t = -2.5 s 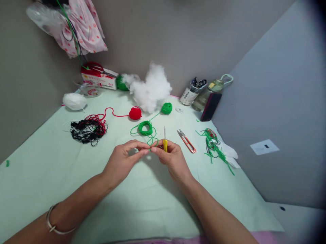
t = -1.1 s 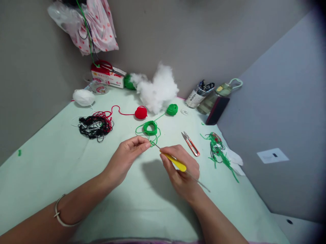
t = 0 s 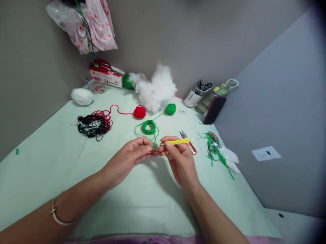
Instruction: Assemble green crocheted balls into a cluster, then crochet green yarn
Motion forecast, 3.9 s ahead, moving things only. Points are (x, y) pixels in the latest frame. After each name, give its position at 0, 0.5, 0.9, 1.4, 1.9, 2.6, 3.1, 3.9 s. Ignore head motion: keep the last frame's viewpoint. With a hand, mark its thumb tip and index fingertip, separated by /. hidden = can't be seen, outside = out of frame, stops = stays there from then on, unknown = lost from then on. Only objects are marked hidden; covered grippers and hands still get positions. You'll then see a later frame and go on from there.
yellow-handled crochet hook: (177, 142) (185, 150) (190, 151) (199, 160) (199, 173) (218, 183) (210, 187) (207, 201)
green yarn crochet piece: (155, 146) (161, 154) (165, 157) (167, 159) (165, 164) (158, 161) (161, 165) (163, 165)
left hand: (155, 146)/(155, 150) (162, 159)/(156, 163) (147, 140)/(143, 153) (156, 142)/(164, 160) (169, 163)/(168, 146) (163, 161)/(160, 143) (167, 168)/(163, 163) (169, 167)/(164, 164)
right hand: (167, 142)/(162, 142) (171, 147)/(166, 147) (176, 149)/(170, 149) (181, 157)/(175, 156) (178, 168)/(173, 165) (197, 172)/(191, 171) (186, 176)/(179, 174) (181, 182)/(177, 182)

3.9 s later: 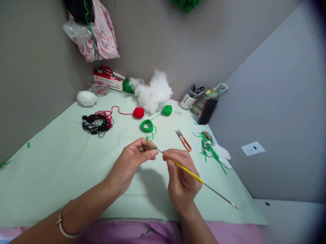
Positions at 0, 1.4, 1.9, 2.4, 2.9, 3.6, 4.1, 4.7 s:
yellow-handled crochet hook: (186, 171) (176, 181) (185, 159) (183, 161) (181, 167) (186, 160) (185, 159) (170, 185)
green yarn crochet piece: (155, 149) (155, 153) (161, 155) (161, 156) (161, 155) (162, 155) (162, 157) (160, 154)
left hand: (160, 150)/(157, 149) (164, 156)/(162, 141) (165, 156)/(164, 144) (164, 157)/(163, 141) (164, 157)/(160, 141) (164, 157)/(163, 141) (165, 159)/(164, 144) (164, 156)/(163, 140)
right hand: (170, 162)/(164, 157) (165, 162)/(159, 156) (168, 155)/(163, 153) (166, 156)/(162, 153) (166, 160)/(159, 154) (169, 156)/(165, 154) (170, 156)/(165, 153) (165, 166)/(158, 159)

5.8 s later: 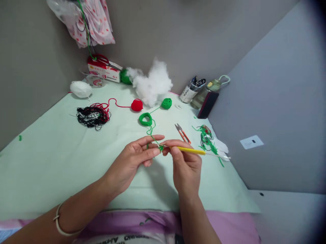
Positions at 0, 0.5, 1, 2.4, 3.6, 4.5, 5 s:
yellow-handled crochet hook: (190, 150) (171, 177) (187, 157) (193, 155) (203, 152) (202, 160) (176, 175)
right hand: (172, 147)/(166, 145) (165, 156)/(158, 150) (168, 152)/(162, 147) (172, 151)/(166, 148) (182, 151)/(174, 148) (176, 153)/(169, 149) (168, 155)/(162, 148)

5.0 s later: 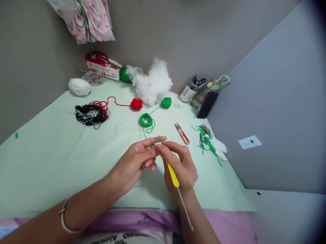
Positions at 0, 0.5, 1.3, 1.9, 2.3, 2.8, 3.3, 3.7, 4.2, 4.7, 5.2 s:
yellow-handled crochet hook: (173, 175) (194, 151) (192, 157) (192, 153) (179, 177) (190, 153) (193, 148) (189, 151) (181, 155) stops
green yarn crochet piece: (155, 145) (162, 150) (163, 150) (162, 151) (160, 148) (162, 151) (163, 148) (164, 151) (161, 151) (162, 147) (162, 148)
left hand: (166, 146)/(168, 139) (164, 149)/(166, 139) (166, 150)/(167, 139) (164, 150)/(167, 140) (162, 147)/(163, 136) (165, 151)/(167, 141) (161, 146)/(163, 139) (164, 149)/(164, 138) (164, 148)/(160, 136) stops
right hand: (166, 154)/(160, 147) (177, 148)/(168, 147) (171, 151)/(164, 148) (175, 148)/(168, 146) (168, 159)/(160, 153) (176, 149)/(169, 147) (180, 145)/(172, 145) (172, 147)/(169, 146) (163, 151)/(165, 147) (163, 150)/(165, 150) (162, 152)/(164, 152)

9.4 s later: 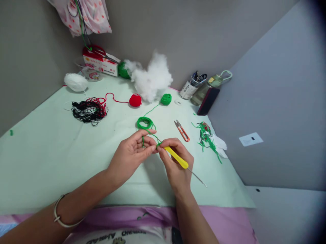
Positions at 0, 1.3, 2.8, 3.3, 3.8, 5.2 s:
yellow-handled crochet hook: (176, 157) (178, 156) (181, 158) (180, 156) (181, 159) (186, 154)
green yarn crochet piece: (158, 145) (159, 152) (161, 151) (161, 144) (161, 145) (157, 147)
left hand: (159, 146)/(156, 136) (158, 147)/(160, 137) (156, 149)/(160, 140) (153, 143)/(154, 134) (155, 145)/(156, 131) (158, 147)/(158, 131)
right hand: (159, 148)/(161, 149) (160, 152)/(166, 151) (163, 155)/(169, 154) (162, 148)/(167, 146) (161, 148)/(166, 147) (169, 148)/(167, 146)

